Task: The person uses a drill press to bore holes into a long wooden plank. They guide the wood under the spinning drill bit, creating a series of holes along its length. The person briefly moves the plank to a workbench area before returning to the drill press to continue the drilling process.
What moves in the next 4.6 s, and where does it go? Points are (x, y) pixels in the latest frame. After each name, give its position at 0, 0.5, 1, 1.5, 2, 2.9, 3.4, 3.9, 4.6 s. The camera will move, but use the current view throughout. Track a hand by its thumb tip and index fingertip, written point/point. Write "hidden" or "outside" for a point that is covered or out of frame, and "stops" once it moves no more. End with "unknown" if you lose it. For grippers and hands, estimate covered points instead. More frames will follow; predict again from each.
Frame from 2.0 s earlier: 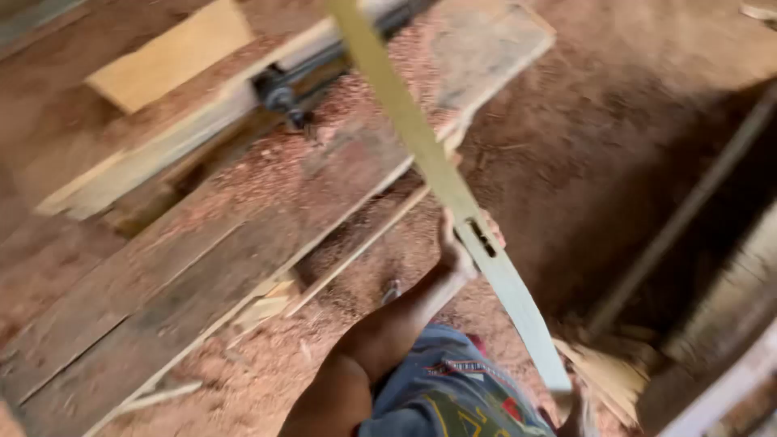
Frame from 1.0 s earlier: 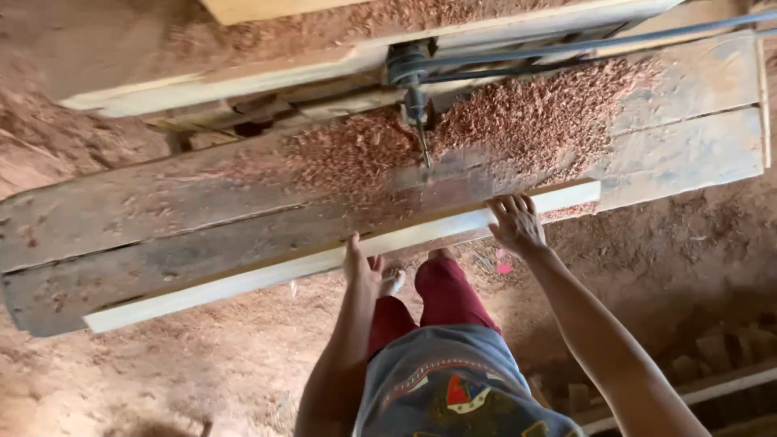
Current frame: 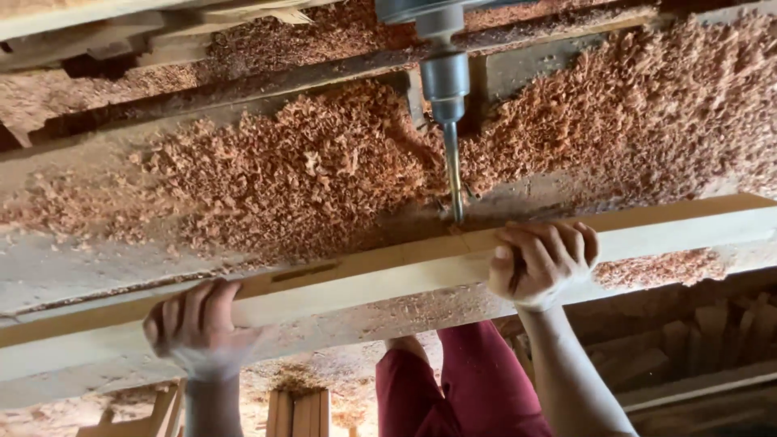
pale yellowish wooden plank with slots: (346, 279) (342, 264) (346, 248) (342, 241) (339, 239) (332, 242) (350, 279) (351, 260) (349, 238)
left hand: (279, 325)/(233, 281) (333, 257)/(314, 251) (335, 270)/(307, 241) (352, 280)/(310, 239) (343, 275)/(306, 235) (333, 243)/(303, 234) (326, 285)/(324, 276) (341, 255)/(325, 251) (344, 252)/(321, 234)
right hand: (507, 243)/(499, 232) (504, 226)/(498, 218) (502, 214)/(496, 208) (504, 212)/(501, 200) (504, 222)/(505, 202) (484, 209)/(501, 186) (489, 264)/(502, 252) (498, 226)/(507, 221) (507, 220)/(512, 201)

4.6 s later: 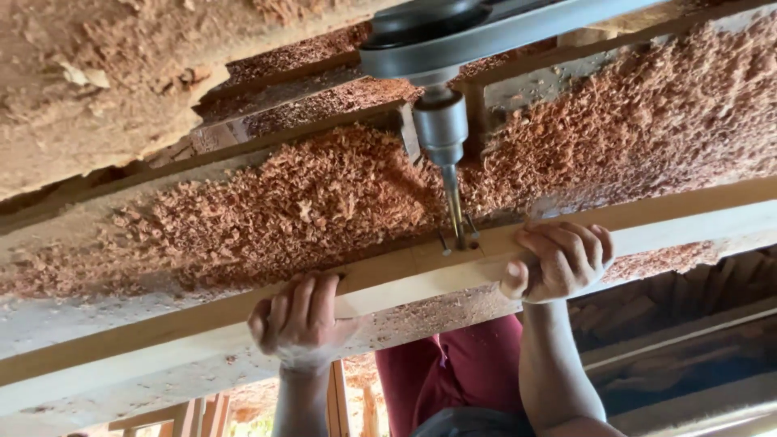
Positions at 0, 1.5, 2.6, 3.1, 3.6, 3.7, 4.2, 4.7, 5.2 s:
pale yellowish wooden plank with slots: (359, 285) (361, 281) (386, 300) (349, 289) (366, 301) (366, 299) (364, 292) stops
left hand: (355, 296)/(329, 273) (350, 279)/(328, 273) (380, 298)/(344, 303) (305, 311)/(240, 304) (311, 343)/(256, 310) (306, 340)/(257, 307) (303, 330)/(259, 302) (299, 308)/(264, 309) (298, 314)/(259, 300)
right hand: (517, 267)/(519, 236) (510, 268)/(516, 232) (520, 243)/(517, 204) (507, 230)/(516, 210) (520, 261)/(508, 251) (526, 265)/(508, 249) (522, 278)/(512, 246) (521, 284)/(515, 242) (522, 281)/(515, 239)

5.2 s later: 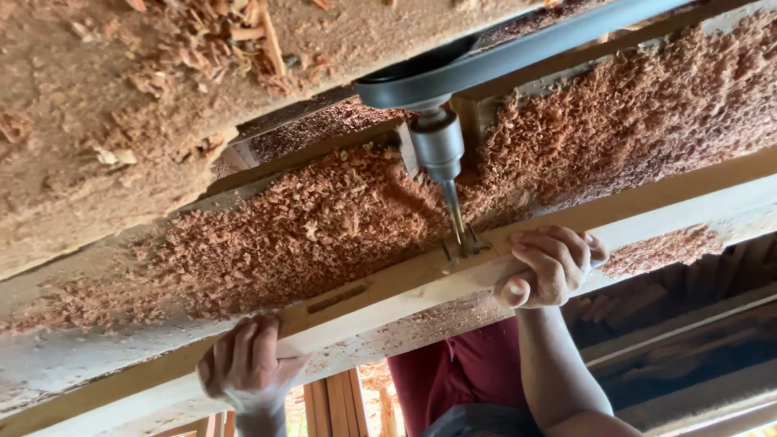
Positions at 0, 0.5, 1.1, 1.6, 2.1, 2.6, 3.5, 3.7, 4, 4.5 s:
pale yellowish wooden plank with slots: (370, 302) (365, 297) (390, 330) (385, 318) (384, 307) (379, 306) (376, 296) (377, 299) (371, 303) (392, 324)
left hand: (309, 331)/(270, 320) (305, 332)/(257, 314) (358, 358)/(341, 365) (333, 358)/(288, 335) (327, 351)/(282, 318) (291, 313)/(286, 308) (277, 310)/(288, 309) (304, 313)/(285, 315) (312, 320)/(284, 322) (350, 346)/(329, 362)
right hand: (523, 292)/(515, 249) (523, 281)/(515, 246) (498, 282)/(483, 233) (525, 284)/(522, 259) (534, 288)/(522, 256) (533, 297)/(527, 250) (527, 290)/(524, 240) (530, 290)/(522, 236) (529, 277)/(521, 225) (502, 250)/(496, 224)

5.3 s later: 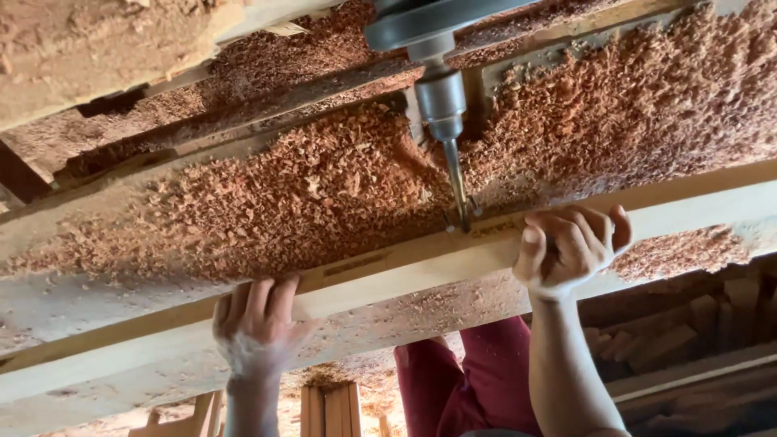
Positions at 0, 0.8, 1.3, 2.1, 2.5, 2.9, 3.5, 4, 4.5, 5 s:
pale yellowish wooden plank with slots: (382, 272) (381, 262) (378, 258) (387, 280) (394, 278) (395, 267) (393, 264) (392, 262) (392, 258) (385, 251)
left hand: (302, 285)/(291, 279) (311, 284)/(293, 275) (294, 270)/(288, 270) (323, 312)/(325, 325) (323, 294)/(301, 293) (296, 283)/(303, 275) (308, 282)/(302, 277) (332, 301)/(301, 280) (306, 272)/(298, 276) (288, 279)/(294, 282)
right hand: (534, 228)/(526, 224) (538, 245)/(533, 213) (539, 243)/(533, 208) (507, 222)/(502, 180) (528, 228)/(530, 214) (522, 227)/(515, 230) (522, 256)/(518, 222) (520, 252)/(518, 219) (523, 249)/(525, 213) (525, 226)/(518, 198)

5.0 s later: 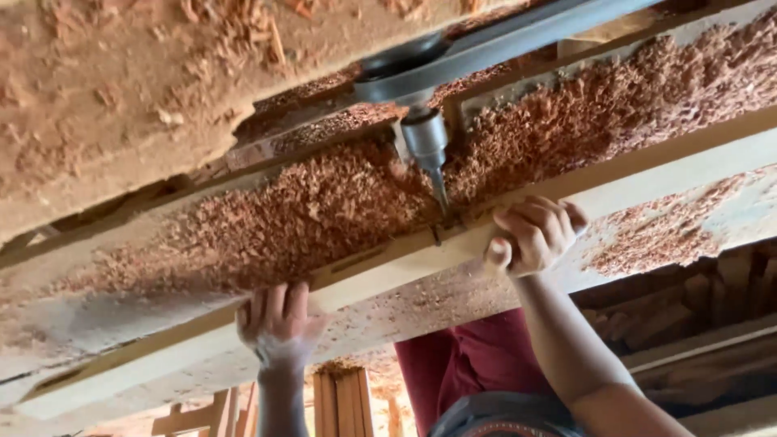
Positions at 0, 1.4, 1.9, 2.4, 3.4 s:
pale yellowish wooden plank with slots: (381, 267) (385, 288) (380, 275) (363, 277) (349, 286)
left hand: (295, 292)/(301, 295) (336, 340)/(301, 319) (300, 293)/(296, 292) (350, 287)/(327, 278) (326, 308)/(307, 287)
right hand: (503, 247)/(500, 218) (580, 225)/(607, 142) (626, 208)/(671, 143) (591, 221)/(631, 158) (561, 229)/(598, 173)

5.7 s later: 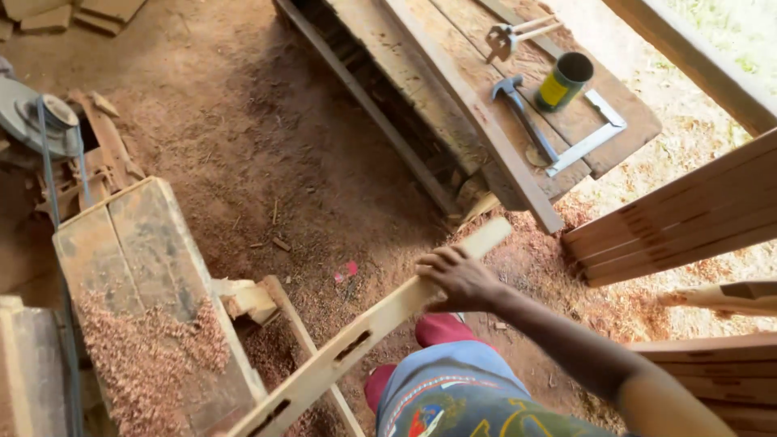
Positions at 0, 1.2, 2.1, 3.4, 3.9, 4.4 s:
pale yellowish wooden plank with slots: (291, 398) (528, 123) (476, 74) (654, 164) outside outside
pinkish-brown wooden plank with slots: (459, 95) (459, 95) (459, 95) (541, 175) outside outside
left hand: outside/(172, 431) (507, 81)/(501, 92) (325, 231)/(312, 244) (649, 143)/(693, 136) outside (750, 291)/outside
right hand: (428, 308)/(417, 272) (571, 225)/(594, 237) (500, 165)/(539, 141) (660, 389)/(725, 356) outside outside

